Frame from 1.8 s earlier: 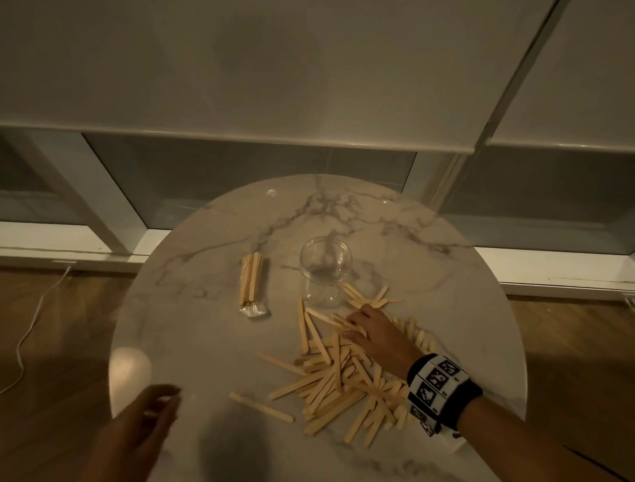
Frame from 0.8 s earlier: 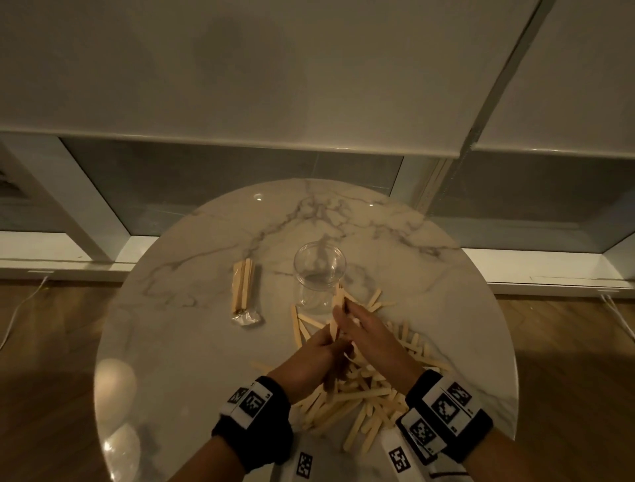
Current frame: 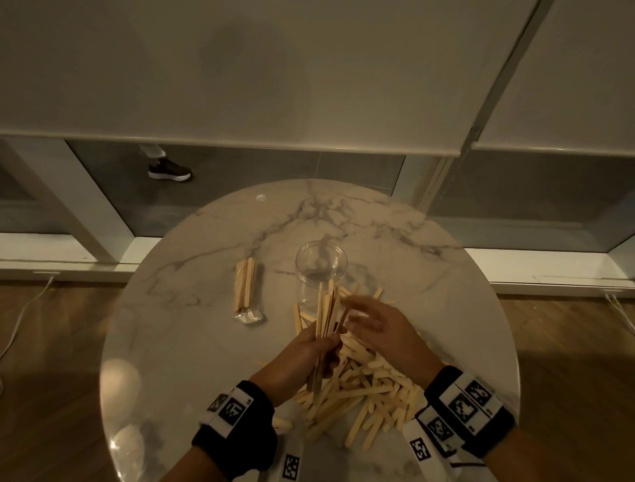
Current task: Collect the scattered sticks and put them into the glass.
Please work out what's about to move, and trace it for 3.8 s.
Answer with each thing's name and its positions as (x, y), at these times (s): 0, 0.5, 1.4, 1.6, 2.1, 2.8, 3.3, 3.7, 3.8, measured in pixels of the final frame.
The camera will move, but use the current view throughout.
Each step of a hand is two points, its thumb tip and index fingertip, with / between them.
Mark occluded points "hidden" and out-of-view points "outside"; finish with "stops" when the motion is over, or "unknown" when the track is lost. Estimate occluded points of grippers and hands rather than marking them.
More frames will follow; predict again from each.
bunch of wooden sticks: (325, 326) (345, 325) (354, 226) (333, 248) (318, 276) stops
bunch of wooden sticks: hidden hidden hidden hidden hidden (371, 356) (348, 343) (366, 278) (372, 274)
left hand: (338, 337)/(345, 336) (367, 344)/(365, 354) (316, 349)/(315, 345) (245, 404)/(248, 405) (214, 441)/(220, 439) (270, 425)/(281, 425) (313, 389)/(320, 389) (368, 347)/(348, 315) (377, 348)/(362, 314)
right hand: (346, 321)/(341, 298) (327, 304)/(335, 292) (356, 187)/(355, 195) (326, 212)/(329, 224) (318, 244)/(324, 243) (373, 385)/(370, 321) (365, 337)/(367, 325) (360, 283)/(354, 294) (365, 275)/(355, 287)

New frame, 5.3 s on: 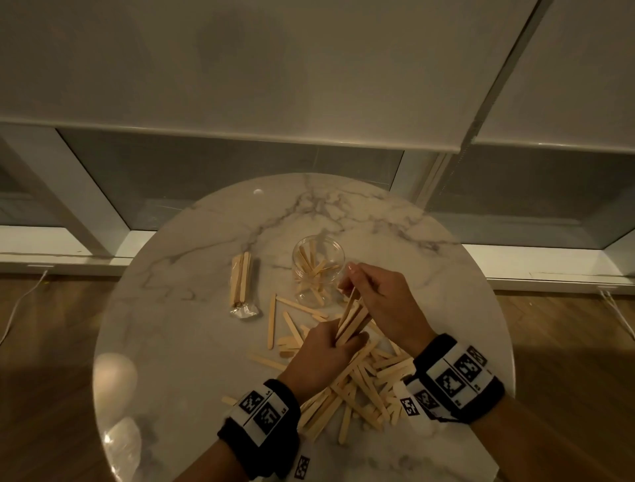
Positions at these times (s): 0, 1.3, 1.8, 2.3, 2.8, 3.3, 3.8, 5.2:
bunch of wooden sticks: (352, 320) (345, 231) hidden hidden hidden hidden hidden hidden
left hand: (366, 333)/(353, 347) (311, 348)/(309, 344) unknown
right hand: (352, 264)/(343, 287) (348, 194)/(357, 209) unknown

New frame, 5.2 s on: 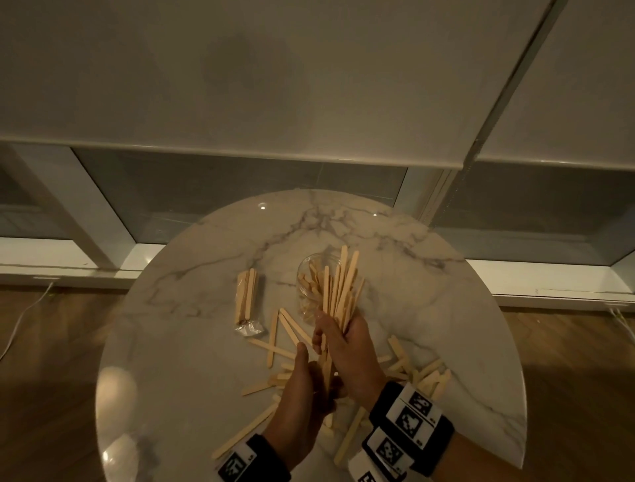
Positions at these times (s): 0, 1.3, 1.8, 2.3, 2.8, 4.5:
thick bunch of wooden sticks: (336, 303) (323, 315) (322, 339) (344, 324) (329, 244) hidden
left hand: (307, 340)/(346, 360) (285, 271)/(296, 245) (319, 295)/(336, 285) (274, 322)/(292, 332) (268, 429)/(279, 437) (262, 445)/(267, 425)
right hand: (317, 312)/(316, 315) (305, 350)/(304, 345) (301, 369)/(297, 363) (334, 337)/(329, 332) (310, 240)/(316, 236) (353, 368)/(365, 325)

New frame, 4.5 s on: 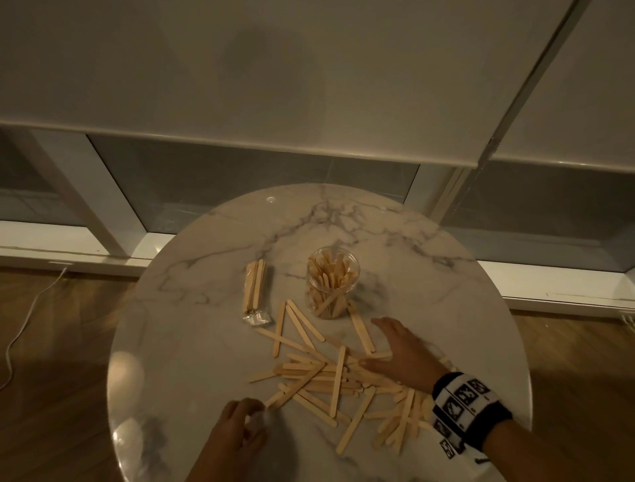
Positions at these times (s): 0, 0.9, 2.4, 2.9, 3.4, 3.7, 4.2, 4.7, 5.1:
bunch of wooden sticks: (327, 378) (318, 382) hidden hidden (363, 293) (375, 295) (367, 299) (353, 303) (354, 297)
right hand: (358, 361)/(371, 319) (299, 410)/(319, 337) unknown

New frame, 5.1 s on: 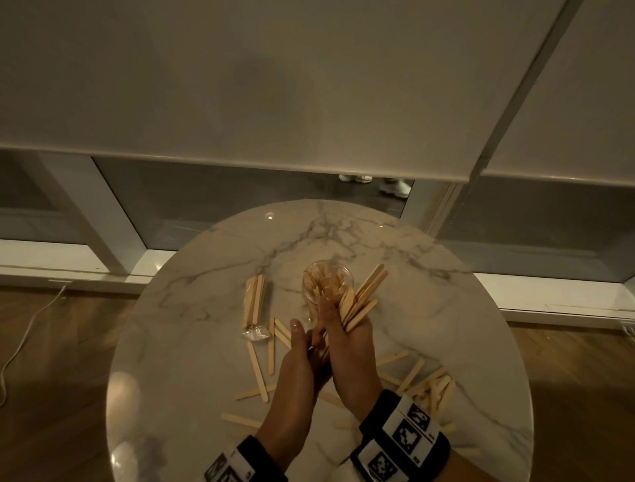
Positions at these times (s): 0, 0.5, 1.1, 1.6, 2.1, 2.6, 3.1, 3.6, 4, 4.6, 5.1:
bunch of wooden sticks: (351, 311) (324, 333) (361, 287) (329, 268) (325, 290) (321, 291) (314, 291) hidden hidden hidden hidden
bunch of wooden sticks: hidden hidden hidden hidden (281, 354) (281, 354) (281, 354) (281, 354) (271, 370) (268, 412) (290, 412)
left hand: (301, 322)/(341, 320) (342, 291)/(349, 268) (299, 319)/(312, 306) (242, 437)/(256, 421) (249, 420)/(257, 401) (246, 425)/(255, 408) (249, 423)/(260, 410) (242, 436)/(253, 416) (227, 465)/(238, 445) (228, 464)/(241, 447) outside/(245, 462)
right hand: (324, 301)/(317, 313) (301, 348)/(304, 365) (346, 259)/(343, 291) (309, 249)/(318, 264) (316, 266)/(320, 274) (332, 283)/(324, 278) (319, 281)/(312, 272) (282, 333)/(279, 334) (252, 369)/(275, 335) (253, 454)/(263, 384) (314, 406)/(305, 406)

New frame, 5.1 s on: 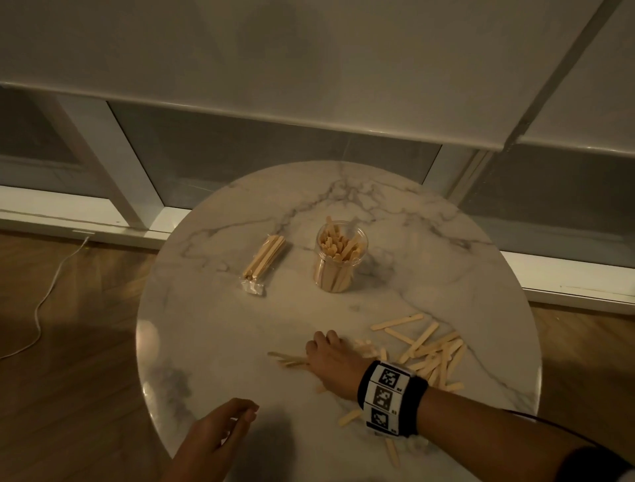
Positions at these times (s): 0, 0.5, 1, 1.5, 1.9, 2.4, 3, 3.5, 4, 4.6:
bunch of wooden sticks: (306, 360) (310, 327) (406, 302) (393, 358) (387, 359) (389, 332) (400, 309) (386, 312) (399, 281) (369, 312)
small bunch of wooden sticks: hidden (353, 379) (353, 379) (370, 380) (369, 379) (365, 370) (338, 334) (368, 329) hidden hidden
left hand: (254, 414)/(266, 397) (259, 421)/(270, 412) (314, 399)/(322, 400) (357, 377)/(359, 362) (359, 384)/(350, 367) (346, 380)/(355, 363) (335, 344)/(330, 348) (363, 320)/(375, 325) (378, 319)/(383, 327) (371, 280)/(374, 254)
right hand: (328, 356)/(320, 356) (328, 339)/(308, 327) (401, 303)/(405, 325) (383, 382)/(392, 364) (385, 370)/(391, 367) (383, 343)/(390, 347) (388, 300)/(384, 318) (378, 289)/(359, 296) (382, 277)/(378, 275) (345, 320)/(338, 321)

